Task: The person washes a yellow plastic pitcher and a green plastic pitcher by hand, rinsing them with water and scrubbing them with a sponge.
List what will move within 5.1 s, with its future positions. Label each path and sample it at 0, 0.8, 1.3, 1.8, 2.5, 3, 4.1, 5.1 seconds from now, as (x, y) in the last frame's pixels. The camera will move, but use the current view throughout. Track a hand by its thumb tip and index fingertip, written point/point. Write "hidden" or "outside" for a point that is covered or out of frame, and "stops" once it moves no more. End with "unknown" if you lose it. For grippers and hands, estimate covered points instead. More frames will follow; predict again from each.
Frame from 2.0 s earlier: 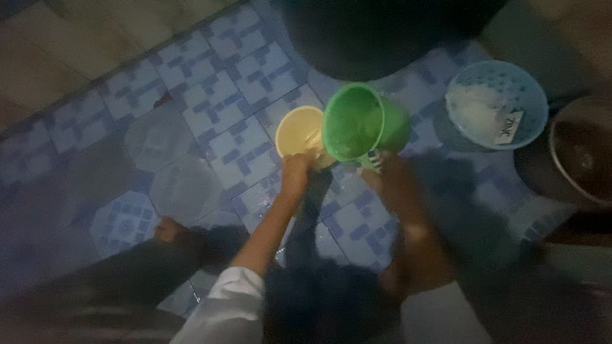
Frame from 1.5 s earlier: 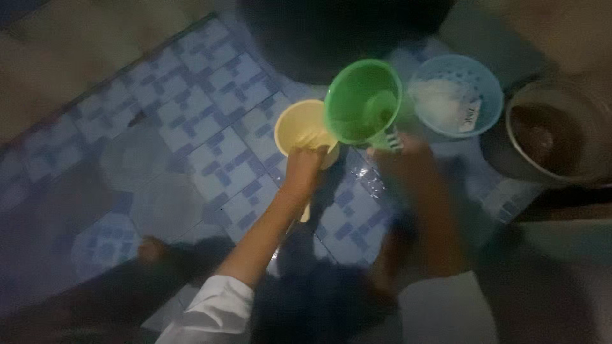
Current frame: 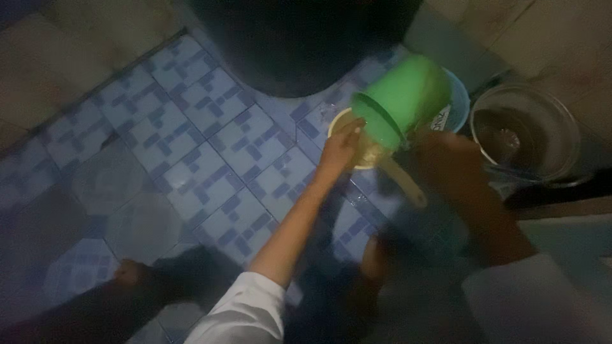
green plastic pitcher: (402, 101) (254, 203) (267, 221) (276, 220) stops
small clear plastic soap bag: (320, 118) (325, 126) (291, 153) (258, 179) (256, 205) (265, 202) (262, 204) (260, 213)
toothbrush with striped bristles: (409, 140) hidden hidden (276, 184) (278, 194) (292, 192) (287, 193) (285, 203)
left hand: (358, 132)/(362, 120) (232, 208)/(242, 204) (235, 233)/(246, 226) (226, 213)/(232, 211) (255, 203)/(256, 197) (261, 209)/(258, 198) (268, 210)/(255, 194) (261, 217)/(261, 207)
right hand: (419, 152)/(429, 149) (330, 122)/(334, 119) (311, 127)/(314, 123) (271, 195)/(273, 183) (266, 198)/(269, 184) (279, 202)/(283, 189) (279, 197)/(282, 187) (275, 208)/(281, 210)

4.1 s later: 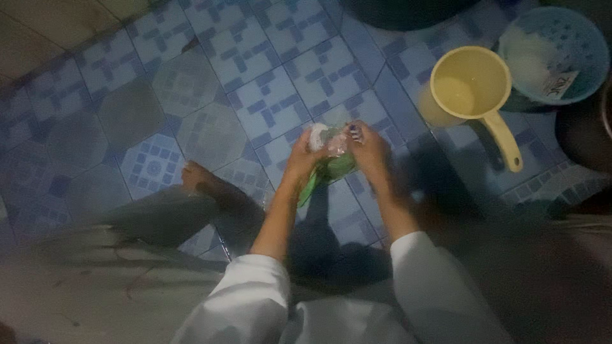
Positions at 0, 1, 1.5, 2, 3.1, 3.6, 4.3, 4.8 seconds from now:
green plastic pitcher: (335, 162) (335, 162) (335, 162) (335, 162) hidden (330, 154) (328, 139) (325, 141)
small clear plastic soap bag: (328, 139) (325, 146) (323, 147) (324, 146) (392, 68) (425, 55) stops
toothbrush with striped bristles: (355, 133) (348, 144) (344, 143) (344, 146) hidden (363, 151) (369, 124) (337, 117)
left hand: (329, 147)/(318, 127) (319, 153)/(321, 143) (323, 150)/(311, 136) (320, 152)/(317, 140) (376, 76)/(371, 73) (306, 156)/(306, 155) (298, 138)/(300, 138) (304, 137)/(302, 126)
right hand: (345, 135)/(350, 126) (337, 147)/(342, 150) (333, 153)/(337, 149) (334, 152)/(342, 145) (332, 170)/(334, 167) (354, 145)/(356, 151) (359, 133)/(367, 114) (348, 136)/(348, 132)

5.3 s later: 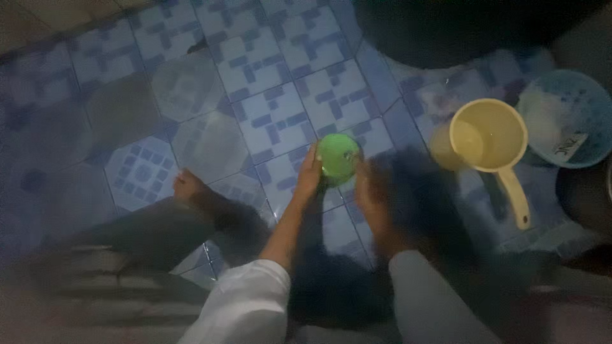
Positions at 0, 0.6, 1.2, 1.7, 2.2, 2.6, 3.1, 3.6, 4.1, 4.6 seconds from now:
toothbrush with striped bristles: (349, 157) (329, 168) (342, 153) (332, 167) (351, 160) (360, 159) (352, 143) (322, 150) (344, 157) (357, 154)
left hand: (318, 156)/(313, 142) (318, 155)/(313, 141) (317, 155)/(313, 141) (317, 156)/(312, 140) (317, 157)/(312, 142) (318, 159)/(314, 143) (318, 156)/(314, 140) (318, 158)/(315, 140) (333, 147)/(338, 130) (320, 154)/(310, 134)
right hand: (355, 161)/(350, 166) (343, 179)/(340, 169) (347, 163)/(343, 160) (341, 176)/(336, 164) (352, 180)/(346, 165) (362, 171)/(362, 159) (347, 152)/(344, 149) (331, 162)/(327, 149) (356, 165)/(353, 155) (358, 168)/(357, 165)

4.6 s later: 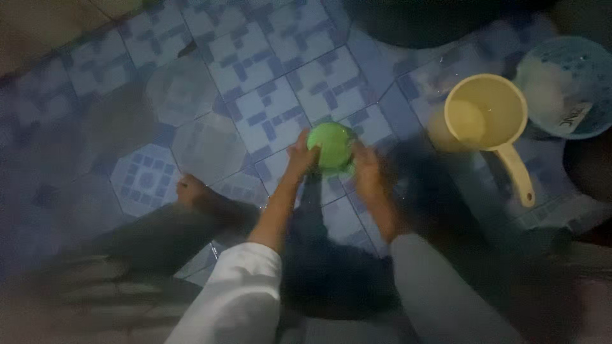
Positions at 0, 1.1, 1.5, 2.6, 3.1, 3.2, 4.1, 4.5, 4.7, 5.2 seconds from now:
toothbrush with striped bristles: (353, 143) (343, 146) (340, 147) (326, 159) (323, 147) (347, 135) (340, 156) (350, 146) (331, 160) (352, 133)
right hand: (356, 158)/(354, 154) (352, 161)/(347, 149) (353, 160)/(348, 163) (352, 177)/(338, 158) (343, 170)/(348, 169) (348, 161)/(351, 161) (358, 170)/(353, 160) (355, 169)/(348, 154) (351, 171)/(352, 167) (359, 154)/(354, 133)

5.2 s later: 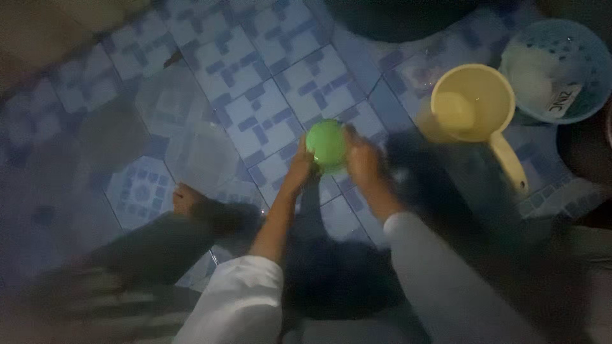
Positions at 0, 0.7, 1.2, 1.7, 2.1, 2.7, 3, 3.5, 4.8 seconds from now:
toothbrush with striped bristles: (345, 128) (338, 124) (320, 137) (329, 151) (322, 155) (343, 158) (355, 148) (360, 151) (345, 138)
left hand: (311, 149)/(303, 131) (316, 149)/(308, 130) (317, 147)/(314, 132) (319, 151)/(313, 136) (312, 139)/(321, 136) (320, 147)/(311, 128) (319, 150)/(309, 132) (316, 153)/(307, 137) (316, 150)/(312, 134)
right hand: (353, 149)/(347, 128) (345, 139)/(346, 130) (334, 153)/(334, 145) (351, 171)/(343, 151) (338, 174)/(330, 154) (351, 174)/(349, 161) (362, 174)/(357, 155) (361, 158)/(361, 147) (355, 159)/(353, 149)

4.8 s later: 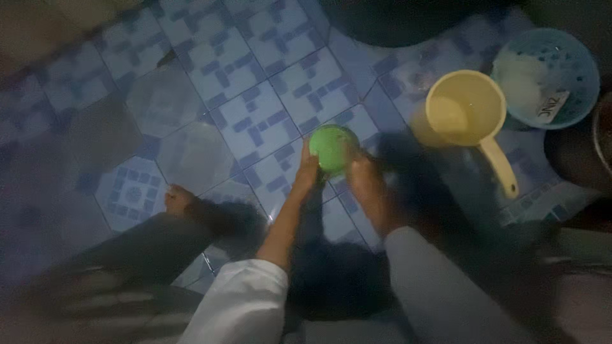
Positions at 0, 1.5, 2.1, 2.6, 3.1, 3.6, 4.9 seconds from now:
toothbrush with striped bristles: (343, 140) (318, 157) (327, 157) (340, 162) (340, 161) (347, 134) (322, 154)
left hand: (315, 152)/(310, 137) (322, 170)/(313, 144) (321, 169)/(307, 142) (325, 169)/(313, 144) (323, 171)/(313, 144) (326, 169)/(317, 144) (313, 153)/(317, 142)
right hand: (354, 160)/(352, 150) (332, 172)/(341, 167) (351, 176)/(335, 153) (361, 180)/(350, 161) (363, 178)/(347, 159) (347, 149)/(348, 131) (338, 175)/(324, 156)

